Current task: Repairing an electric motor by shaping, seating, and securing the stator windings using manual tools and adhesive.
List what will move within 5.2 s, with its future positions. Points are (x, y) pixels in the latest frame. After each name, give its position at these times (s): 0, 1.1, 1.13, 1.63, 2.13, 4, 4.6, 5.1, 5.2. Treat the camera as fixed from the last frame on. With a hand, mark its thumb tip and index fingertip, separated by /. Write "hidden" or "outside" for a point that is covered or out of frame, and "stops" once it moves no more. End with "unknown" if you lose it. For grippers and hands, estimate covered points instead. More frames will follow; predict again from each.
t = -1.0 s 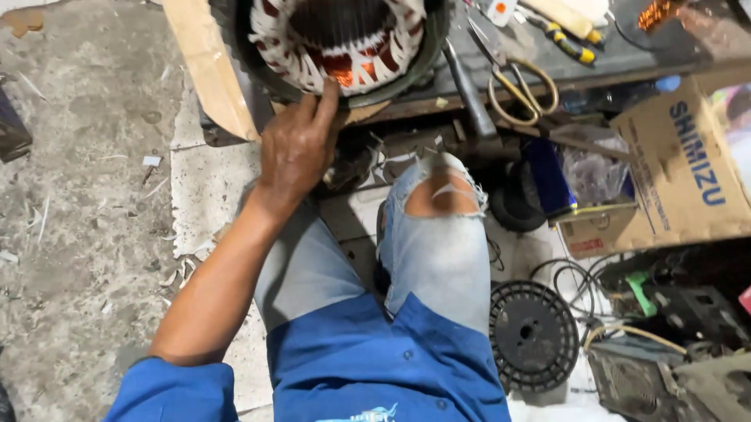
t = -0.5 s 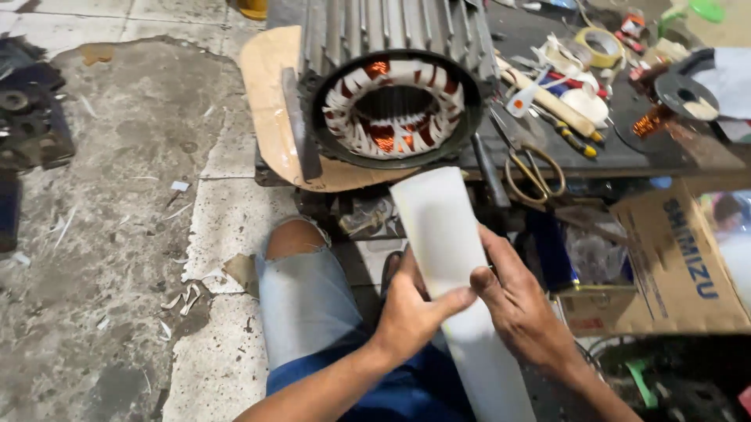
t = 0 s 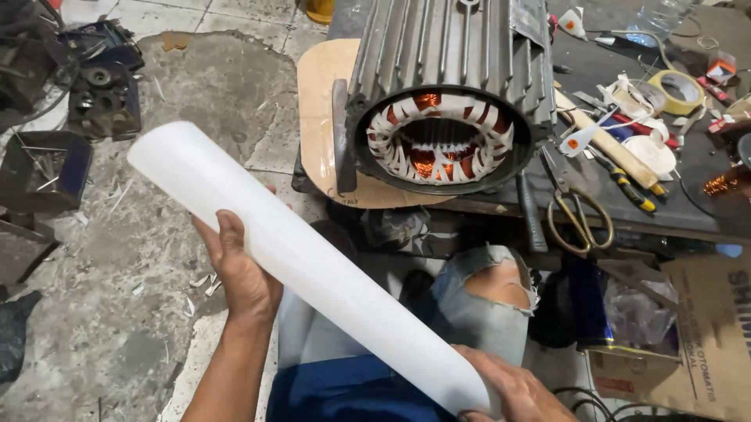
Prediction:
white insulation paper roll: (311, 272) (342, 321) stops
long flat wooden stick: hidden (549, 63) (549, 63) (549, 63) (549, 63) (563, 252) (567, 206) (562, 119) (560, 115)
left hand: (229, 214)/(200, 185) (390, 245)/(392, 222) (390, 243)/(393, 220) (408, 214)/(415, 178) (405, 224)/(421, 168) (414, 222)/(428, 174) (409, 212)/(425, 174) (406, 210)/(419, 183) (406, 209)/(419, 184)
right hand: (458, 417)/(449, 355) (645, 221)/(644, 212) (645, 220)/(644, 211) (648, 159)/(656, 148) (635, 82)/(633, 71) (527, 245)/(529, 226) (437, 166)/(430, 158) (420, 144)/(429, 181) (423, 138)/(430, 182)

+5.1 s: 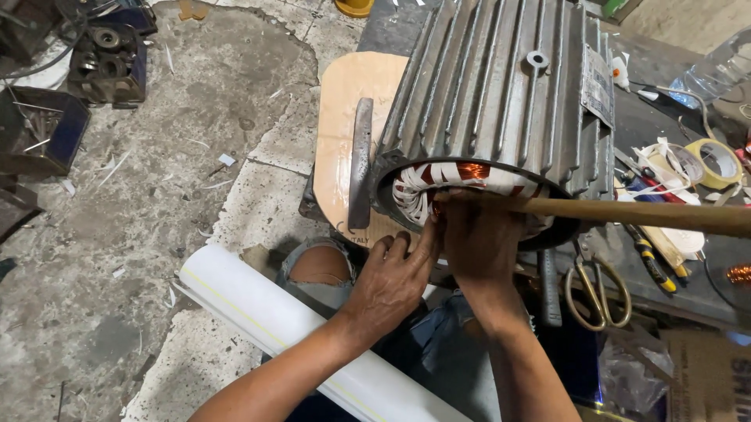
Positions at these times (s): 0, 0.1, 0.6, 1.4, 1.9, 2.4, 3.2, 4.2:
long flat wooden stick: (622, 212) (623, 209) (620, 239) (633, 303) (616, 204) (619, 230) (506, 328) (416, 325)
left hand: (418, 254)/(436, 227) (418, 253)/(436, 228) (420, 251)/(433, 233) (425, 280)/(440, 225) (428, 251)/(427, 238) (425, 249)/(422, 247) (419, 280)/(435, 221) (403, 297)/(393, 290)
right hand: (445, 189)/(448, 229) (450, 184)/(450, 231) (457, 211)/(453, 215) (460, 214)/(458, 207) (444, 188)/(449, 228) (451, 194)/(456, 234) (459, 259)/(455, 242) (418, 264)/(422, 236)

